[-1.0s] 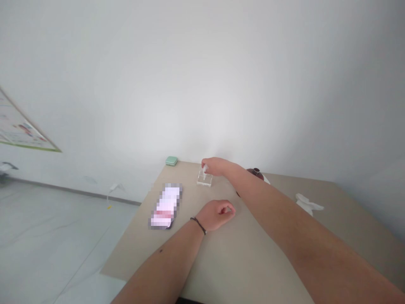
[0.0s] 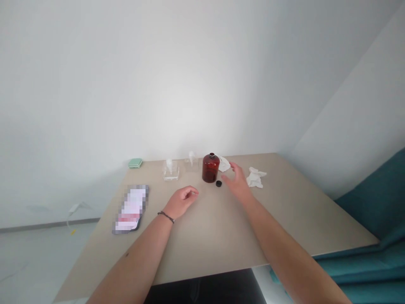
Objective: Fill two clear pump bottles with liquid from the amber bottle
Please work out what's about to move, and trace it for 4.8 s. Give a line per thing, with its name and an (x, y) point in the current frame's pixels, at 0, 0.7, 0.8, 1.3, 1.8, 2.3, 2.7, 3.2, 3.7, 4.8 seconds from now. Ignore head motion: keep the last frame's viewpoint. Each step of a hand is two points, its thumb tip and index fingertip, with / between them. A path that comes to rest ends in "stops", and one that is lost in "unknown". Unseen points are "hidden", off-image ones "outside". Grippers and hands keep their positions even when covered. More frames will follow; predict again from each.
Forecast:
amber bottle: (211, 168) (197, 182) (192, 188) (187, 190) (197, 201) (195, 199) (193, 182) (191, 186) (187, 219) (196, 193)
crumpled white tissue: (256, 177) (256, 177) (256, 177) (253, 174) (211, 176) (201, 185) (196, 174) (193, 171) (195, 192) (247, 175)
left hand: (197, 195)/(198, 196) (199, 199)/(184, 172) (199, 201)/(188, 175) (194, 197)/(186, 177) (199, 210)/(202, 187) (204, 206)/(202, 187) (192, 187)/(189, 176) (201, 196)/(190, 177) (179, 212)/(203, 205) (205, 202)/(197, 180)
right hand: (225, 175)/(230, 164) (191, 189)/(204, 160) (187, 197)/(197, 164) (245, 175)/(248, 170) (215, 170)/(209, 166) (204, 174)/(195, 176) (191, 176)/(198, 165) (202, 167)/(196, 163) (204, 174)/(200, 190) (249, 166)/(248, 170)

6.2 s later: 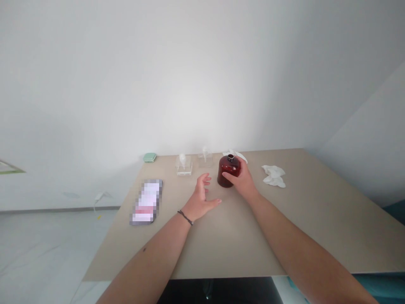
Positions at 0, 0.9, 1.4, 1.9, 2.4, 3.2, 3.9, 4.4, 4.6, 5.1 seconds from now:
clear square pump bottle: (206, 160) (206, 160) (206, 159) (201, 163) (212, 189) (214, 193) stops
white pump head with tube: (204, 151) (204, 151) (206, 151) (201, 154) (212, 181) (214, 185) stops
left hand: (220, 200)/(208, 175) (209, 188)/(205, 175) (209, 191)/(211, 181) (205, 190)/(199, 175) (219, 201)/(206, 174) (219, 206)/(209, 183) (217, 203)/(217, 182) stops
right hand: (223, 172)/(233, 156) (213, 140)/(212, 138) (205, 152)/(205, 151) (204, 150)/(205, 150) (223, 171)/(220, 179) (210, 191)/(213, 186) (212, 189)/(210, 185) stops

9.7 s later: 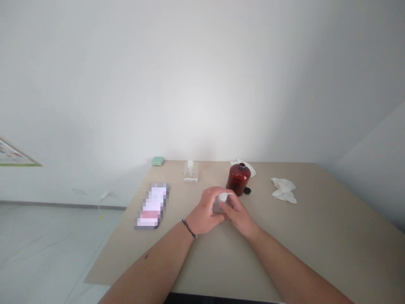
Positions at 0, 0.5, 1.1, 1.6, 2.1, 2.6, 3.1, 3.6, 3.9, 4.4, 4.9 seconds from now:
white pump head with tube: (223, 197) (223, 195) (224, 194) (224, 194) (227, 194) (240, 195) (248, 197) (246, 197) (267, 187) (266, 172) (260, 175)
left hand: (222, 215)/(227, 192) (223, 216)/(222, 191) (223, 216)/(226, 193) (223, 216)/(227, 192) (230, 224)/(216, 181) (229, 225)/(217, 183) (229, 226)/(216, 183) (229, 226)/(216, 184) (229, 224)/(215, 183) (227, 222)/(214, 183) (228, 221)/(215, 184)
right hand: (221, 201)/(219, 194) (222, 201)/(220, 194) (224, 198)/(220, 195) (224, 198)/(218, 194) (228, 197)/(224, 190) (243, 194)/(243, 189) (253, 196)/(254, 188) (250, 195)/(250, 188) (274, 183)/(271, 182) (264, 173)/(268, 168) (256, 177)/(259, 176)

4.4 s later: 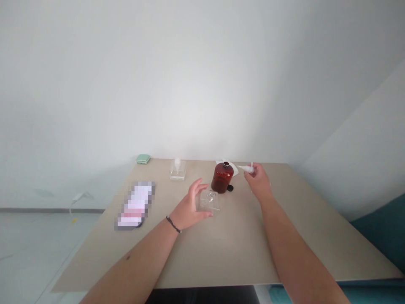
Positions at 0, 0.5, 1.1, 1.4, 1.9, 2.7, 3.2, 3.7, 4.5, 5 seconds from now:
amber bottle: (222, 177) (222, 177) (222, 177) (222, 177) (223, 177) (229, 186) (223, 191) stops
clear square pump bottle: (209, 203) (209, 202) (209, 204) (209, 203) (206, 197) (200, 188) (196, 190) (198, 193) stops
white pump head with tube: (247, 169) (242, 172) (240, 175) stops
left hand: (211, 215)/(201, 179) (212, 214)/(202, 180) (211, 214)/(204, 182) (212, 217)/(203, 180) (208, 207)/(196, 175) (202, 195)/(191, 173) (200, 199)/(195, 176) (201, 203)/(198, 179) stops
right hand: (245, 171)/(249, 166) (239, 174)/(242, 174) (237, 179)/(241, 174) (236, 177)/(241, 167) (225, 178)/(234, 164) (228, 188)/(232, 167) (223, 201)/(220, 178) (221, 204)/(216, 181) (221, 202)/(214, 182) (222, 200)/(213, 182)

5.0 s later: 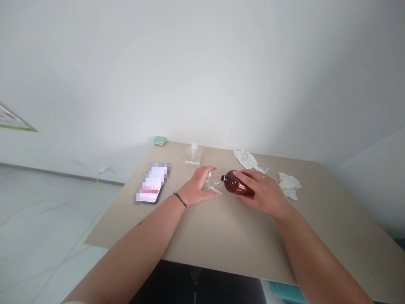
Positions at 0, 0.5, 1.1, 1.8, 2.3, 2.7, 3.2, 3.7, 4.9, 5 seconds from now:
right hand: (240, 192)/(232, 173) (243, 190)/(231, 173) (244, 188)/(230, 172) (244, 186)/(229, 172) (244, 186)/(228, 172) (244, 185)/(228, 171) (243, 185)/(227, 171) stops

